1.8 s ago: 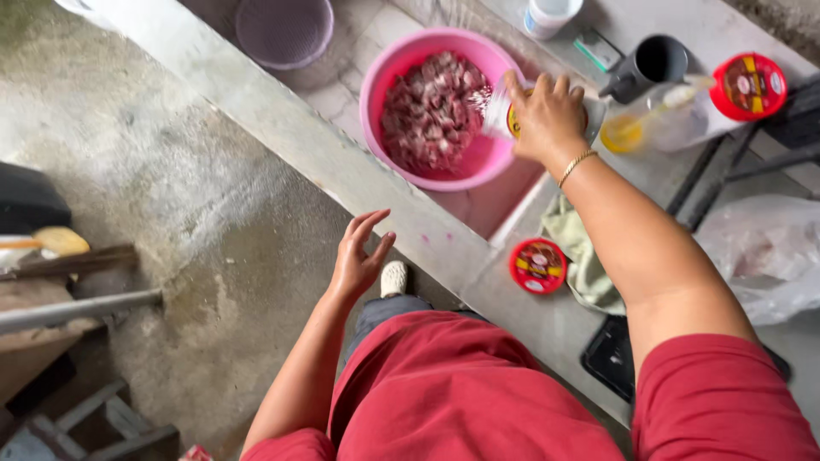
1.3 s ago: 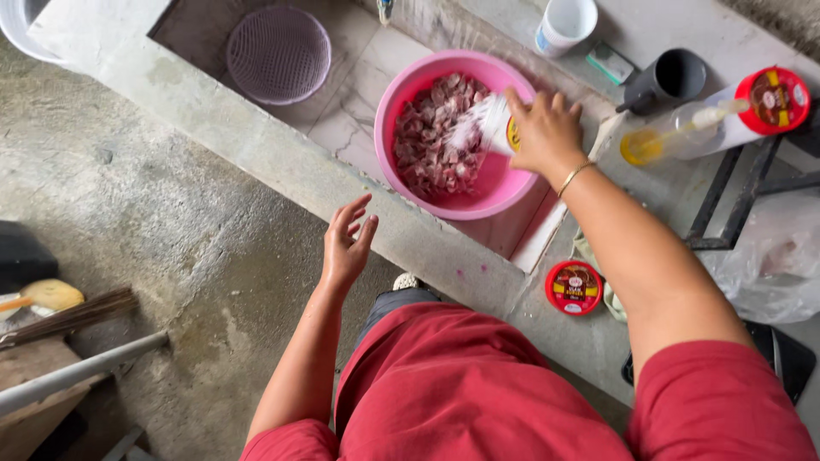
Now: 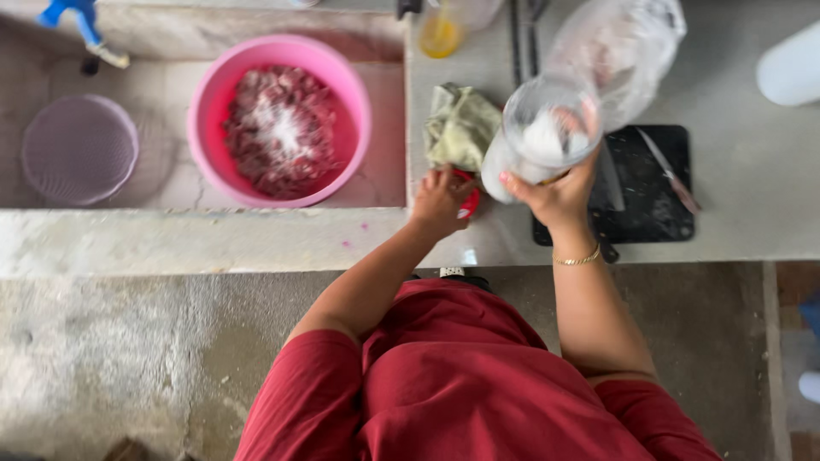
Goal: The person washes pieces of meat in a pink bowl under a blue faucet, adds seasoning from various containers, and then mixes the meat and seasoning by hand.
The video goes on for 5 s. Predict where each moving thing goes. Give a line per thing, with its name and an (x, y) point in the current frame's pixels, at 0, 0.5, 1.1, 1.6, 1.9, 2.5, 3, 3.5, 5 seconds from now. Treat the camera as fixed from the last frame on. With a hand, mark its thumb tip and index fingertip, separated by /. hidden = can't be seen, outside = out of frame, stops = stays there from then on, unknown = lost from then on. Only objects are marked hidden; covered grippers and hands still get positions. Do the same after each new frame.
clear plastic salt jar with yellow label: (536, 141) (611, 185) (695, 99) hidden hidden hidden hidden hidden hidden
red jar lid: (459, 195) (738, 140) (755, 66) hidden hidden hidden hidden hidden hidden
pink plastic bowl: (279, 122) (279, 122) (279, 122) (279, 122) (314, 145) (243, 120) stops
pile of raw meat pieces: (281, 131) (281, 131) (281, 131) (281, 131) (281, 131) (292, 150) (294, 160) (296, 164) (307, 181)
left hand: (470, 225)/(479, 177) (644, 212)/(667, 155) (481, 199)/(468, 167) (231, 193)/(206, 178) (260, 192)/(240, 180) (230, 164)/(223, 139) (265, 149)/(258, 152) (282, 160)/(284, 170) (281, 153)/(298, 166)
right hand: (506, 178)/(584, 108) (570, 211)/(637, 155) (679, 90)/(766, 83) (553, 113)/(559, 100) (305, 154)/(302, 126) (294, 180)/(288, 164) (285, 155)/(293, 120) (301, 167)/(305, 164) (280, 148)/(307, 148)

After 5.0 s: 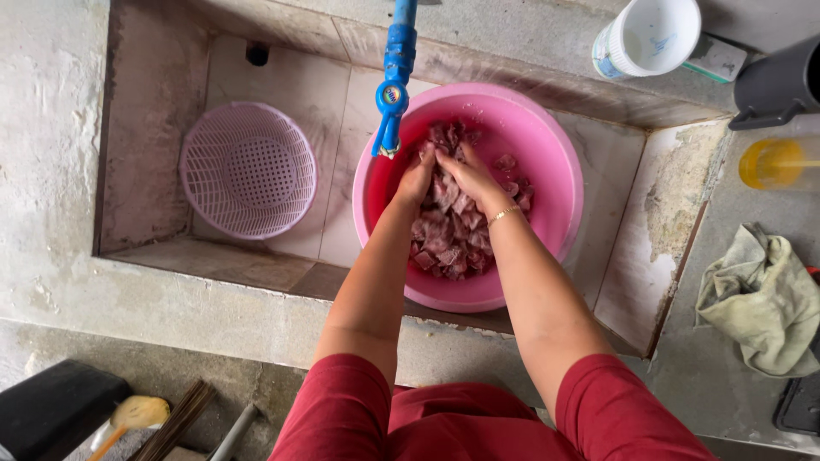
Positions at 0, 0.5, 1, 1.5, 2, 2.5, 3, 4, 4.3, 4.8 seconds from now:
pile of raw meat pieces: (455, 199) (465, 184) (458, 179) stops
left hand: (431, 147)/(435, 155) (435, 129)/(420, 136) (446, 176)/(436, 182) (454, 151)/(440, 157) (442, 186)/(439, 209) (451, 171)/(449, 166) (429, 186)/(430, 198) (436, 179)/(412, 158) (417, 172)/(419, 183) (462, 196)/(462, 188)
right hand: (439, 152)/(461, 143) (504, 123)/(514, 148) (454, 183)/(461, 186) (483, 154)/(483, 162) (466, 190)/(494, 193) (473, 162)/(472, 155) (474, 192)/(501, 196) (492, 153)/(509, 141) (481, 164)/(501, 160) (469, 207)/(471, 190)

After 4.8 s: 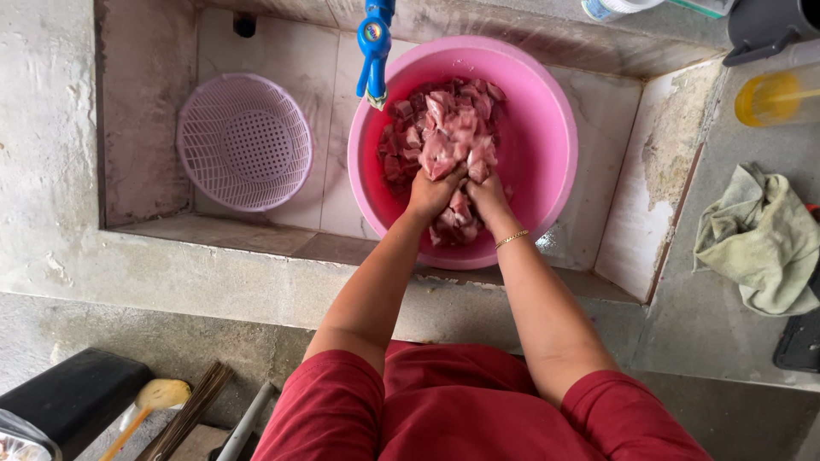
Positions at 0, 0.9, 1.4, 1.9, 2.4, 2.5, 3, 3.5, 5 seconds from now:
pile of raw meat pieces: (448, 149) (452, 164) (451, 173) (459, 173) (453, 163) (450, 165) (468, 165) (465, 168) (454, 164)
left hand: (454, 166)/(454, 158) (384, 148)/(398, 149) (386, 151)/(391, 148) (444, 155)/(437, 151) (434, 154)/(426, 167) (424, 150)/(418, 162) (395, 136)/(398, 138) (441, 158)/(426, 156) (441, 160)/(448, 159)
right hand: (462, 178)/(464, 161) (409, 130)/(417, 120) (413, 122)/(427, 107) (451, 164)/(454, 160) (449, 115)/(466, 128) (433, 101)/(446, 102) (435, 174)/(423, 161) (461, 164)/(499, 157) (448, 176)/(448, 187)

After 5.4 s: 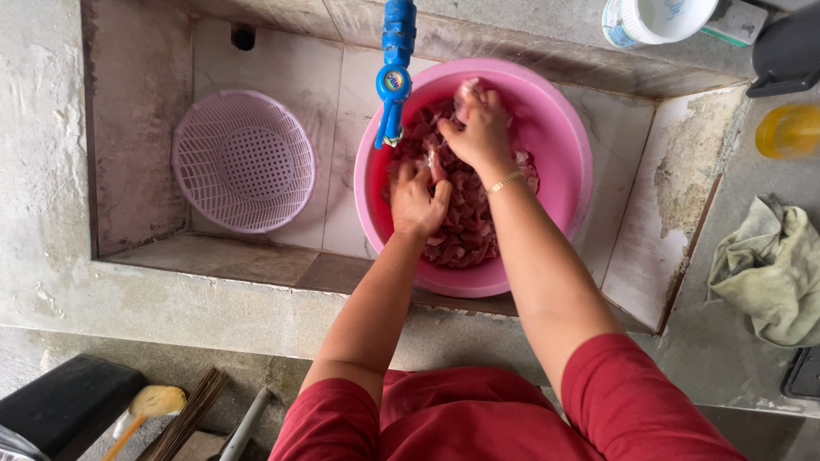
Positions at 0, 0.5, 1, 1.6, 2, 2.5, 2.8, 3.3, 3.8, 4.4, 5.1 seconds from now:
left hand: (439, 177)/(432, 168) (433, 150)/(417, 135) (455, 149)/(450, 155) (450, 129)/(427, 115) (444, 124)/(441, 130) (451, 128)/(438, 136) (437, 115)/(430, 103) (443, 119)/(432, 129) (418, 145)/(402, 155) (450, 157)/(445, 152) (425, 166)/(406, 168)
right hand: (437, 123)/(454, 107) (474, 199)/(470, 191) (462, 155)/(466, 140) (501, 142)/(510, 147) (454, 133)/(452, 127) (479, 135)/(487, 157) (452, 121)/(463, 101) (456, 135)/(456, 119) (488, 157)/(515, 142) (454, 144)/(460, 133) (492, 171)/(517, 167)

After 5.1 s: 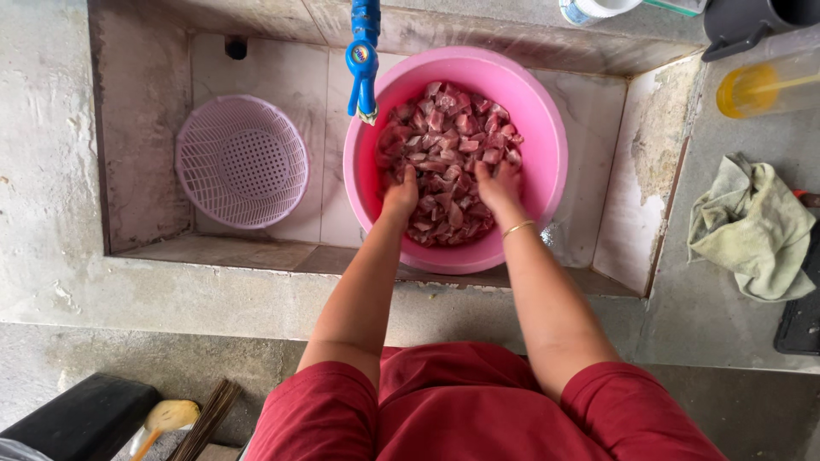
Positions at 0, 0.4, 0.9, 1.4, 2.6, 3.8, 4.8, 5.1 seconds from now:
pile of raw meat pieces: (448, 160) (446, 154) (446, 150) (446, 144) stops
left hand: (413, 161)/(396, 167) (438, 163)/(438, 167) (429, 118)/(416, 131) (428, 171)/(430, 184) (431, 178)/(438, 189) (428, 179)/(420, 184) (446, 171)/(452, 175) (443, 170)/(447, 169)
right hand: (476, 159)/(500, 155) (447, 168)/(448, 160) (467, 130)/(470, 136) (453, 170)/(469, 173) (446, 179)/(471, 182) (453, 176)/(467, 186) (474, 176)/(476, 162) (475, 182)/(472, 168)

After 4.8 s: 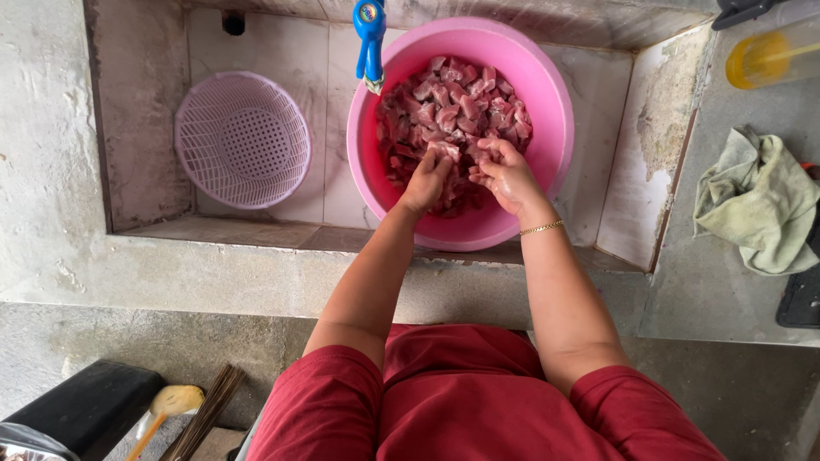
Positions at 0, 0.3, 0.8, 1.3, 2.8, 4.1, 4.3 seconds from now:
pile of raw meat pieces: (454, 128) (452, 127) (454, 127) (450, 138) (446, 141) (448, 156) (446, 155)
left hand: (446, 154)/(452, 158) (443, 153)/(447, 152) (449, 162)/(454, 155) (414, 150)/(386, 148) (416, 130)/(409, 134) (419, 185)/(403, 161) (419, 176)/(394, 157)
right hand: (475, 158)/(478, 143) (476, 164)/(473, 150) (475, 164)/(472, 145) (481, 135)/(504, 129) (452, 128)/(458, 150) (426, 165)/(436, 135) (450, 191)/(445, 167)

